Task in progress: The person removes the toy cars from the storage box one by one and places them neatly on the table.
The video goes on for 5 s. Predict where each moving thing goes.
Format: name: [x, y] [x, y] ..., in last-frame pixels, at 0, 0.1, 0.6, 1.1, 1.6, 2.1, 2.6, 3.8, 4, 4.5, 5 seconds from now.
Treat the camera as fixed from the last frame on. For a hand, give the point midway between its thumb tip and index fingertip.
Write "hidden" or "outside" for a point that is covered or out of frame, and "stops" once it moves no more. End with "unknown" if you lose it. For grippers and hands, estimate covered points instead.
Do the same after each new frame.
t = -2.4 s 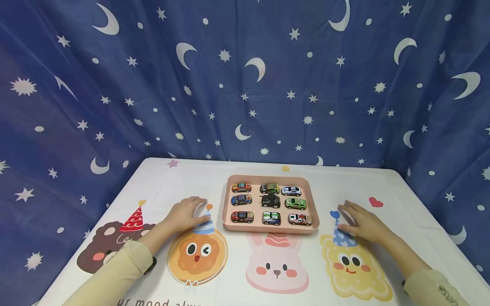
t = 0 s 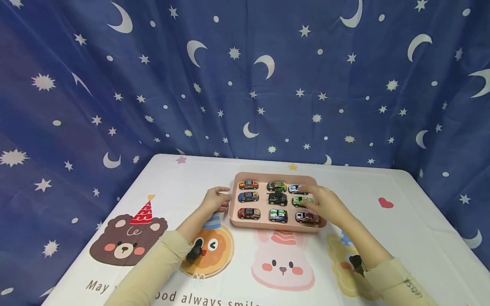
right hand: [299, 196] [295, 195] [281, 191] [271, 191] [261, 182] [255, 179] [249, 179] stops

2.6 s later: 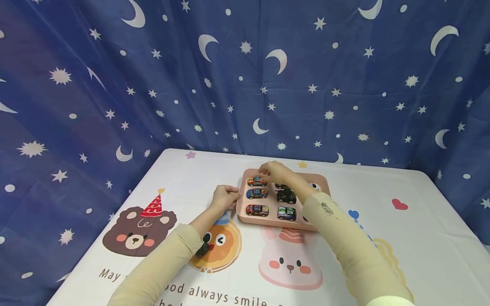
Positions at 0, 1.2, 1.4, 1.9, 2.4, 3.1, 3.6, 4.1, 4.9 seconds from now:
orange and red toy car: [256, 181] [256, 181] [256, 180] [256, 180] [257, 178] [261, 176] [265, 175] [272, 177] [282, 179]
right hand: [258, 176] [256, 182] [256, 182] [256, 181] [257, 180] [261, 176] [264, 176] [270, 177] [282, 179]

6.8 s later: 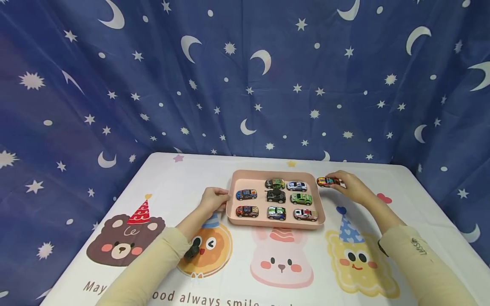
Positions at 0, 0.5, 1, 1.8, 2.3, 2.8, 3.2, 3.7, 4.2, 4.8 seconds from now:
right hand: [327, 182] [332, 186] [331, 188] [331, 190] [331, 189] [328, 184] [317, 181] [308, 181] [296, 182] [283, 185]

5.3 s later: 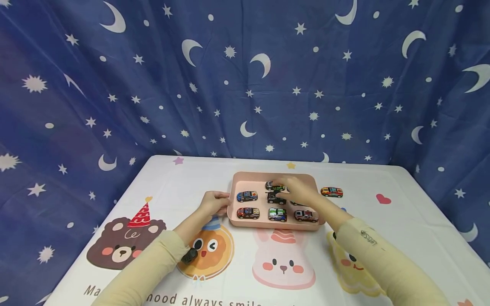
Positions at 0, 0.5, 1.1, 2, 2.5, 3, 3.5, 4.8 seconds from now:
blue toy car: [247, 196] [247, 196] [247, 196] [247, 196] [247, 196] [247, 196] [248, 194] [257, 186]
right hand: [273, 190] [260, 189] [252, 191] [249, 194] [247, 197] [249, 197] [250, 196] [257, 187]

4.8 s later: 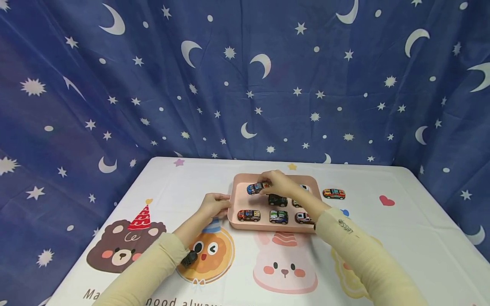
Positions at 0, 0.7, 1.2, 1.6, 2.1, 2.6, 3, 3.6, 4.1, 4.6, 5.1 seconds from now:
blue toy car: [257, 188] [265, 188] [276, 188] [288, 189] [306, 191] [325, 194] [335, 198] [337, 205] stops
right hand: [258, 189] [266, 190] [277, 189] [287, 189] [306, 191] [327, 194] [336, 199] [338, 205] stops

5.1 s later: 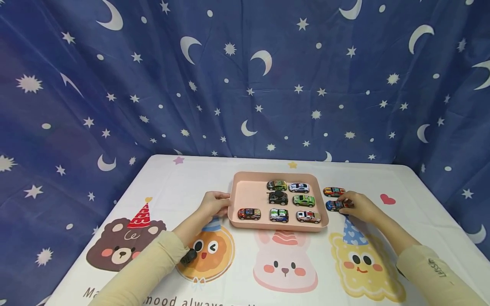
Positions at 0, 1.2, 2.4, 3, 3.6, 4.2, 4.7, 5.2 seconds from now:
right hand: [338, 207] [335, 195] [276, 198] [253, 203] [248, 210] stops

